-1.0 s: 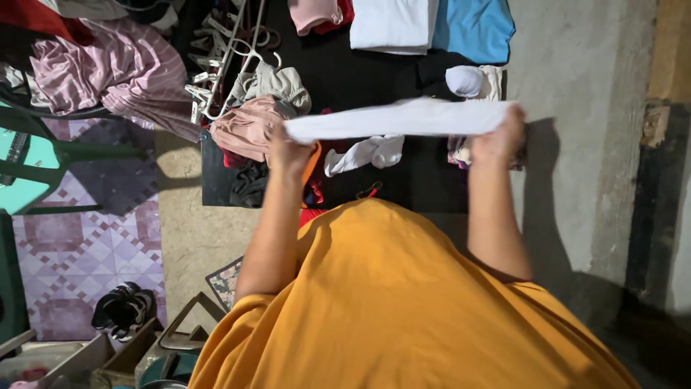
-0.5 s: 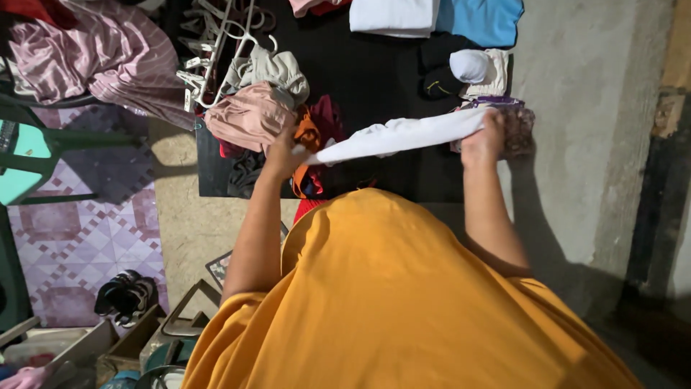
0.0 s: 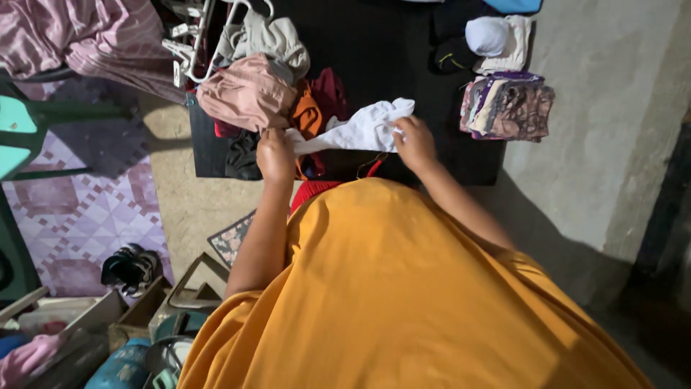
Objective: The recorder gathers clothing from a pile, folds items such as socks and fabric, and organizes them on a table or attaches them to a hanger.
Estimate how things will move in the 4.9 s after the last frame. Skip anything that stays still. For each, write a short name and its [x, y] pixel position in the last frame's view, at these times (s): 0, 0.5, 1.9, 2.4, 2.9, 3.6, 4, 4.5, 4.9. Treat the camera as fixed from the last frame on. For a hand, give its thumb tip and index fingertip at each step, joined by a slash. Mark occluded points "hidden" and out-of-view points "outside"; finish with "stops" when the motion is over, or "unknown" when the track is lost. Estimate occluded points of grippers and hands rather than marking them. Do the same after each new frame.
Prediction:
white sock: [356, 130] [335, 107] [354, 83] [359, 117] [348, 119] [348, 119] [383, 117] [412, 119] [381, 107]
white sock: [362, 130] [362, 130] [395, 122] [400, 157] [377, 169] [365, 144] [384, 131] [402, 124] [376, 111]
left hand: [286, 137]/[279, 134] [226, 108]/[235, 101] [256, 92]/[273, 86] [295, 127]/[285, 117] [361, 175]/[353, 162] [350, 126]/[347, 117] [385, 128]/[380, 109] [418, 101]/[414, 99] [351, 68]/[349, 72]
right hand: [396, 132]/[396, 125] [441, 88]/[442, 87] [441, 81]/[444, 80] [399, 176]/[396, 168] [387, 160]/[385, 160] [383, 131]/[383, 128] [416, 113]/[414, 109] [428, 119]/[425, 100] [430, 129]/[426, 135]

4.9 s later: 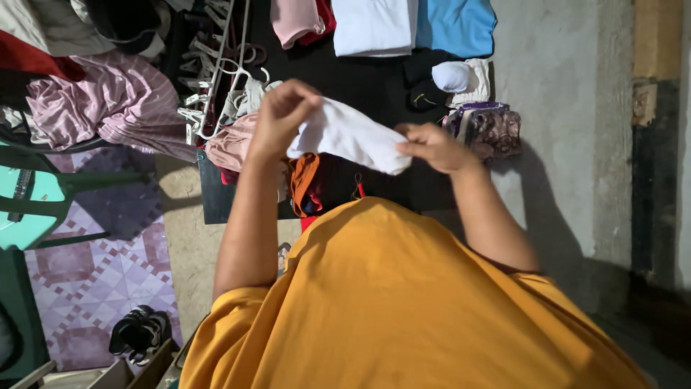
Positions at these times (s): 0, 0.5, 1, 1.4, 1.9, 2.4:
white sock: [351, 132] [351, 130] [338, 141] [376, 118] [403, 116] [379, 120]
white sock: [352, 140] [352, 140] [337, 149] [376, 126] [405, 126] [373, 134]
left hand: [321, 102]/[320, 105] [321, 93]/[318, 99] [310, 103]/[308, 111] [328, 108]/[323, 111] [369, 124]/[375, 113] [374, 102]/[376, 103]
right hand: [399, 150]/[398, 156] [388, 147]/[382, 148] [378, 151]/[369, 148] [432, 99]/[436, 100] [417, 98]/[424, 93] [420, 105]/[377, 91]

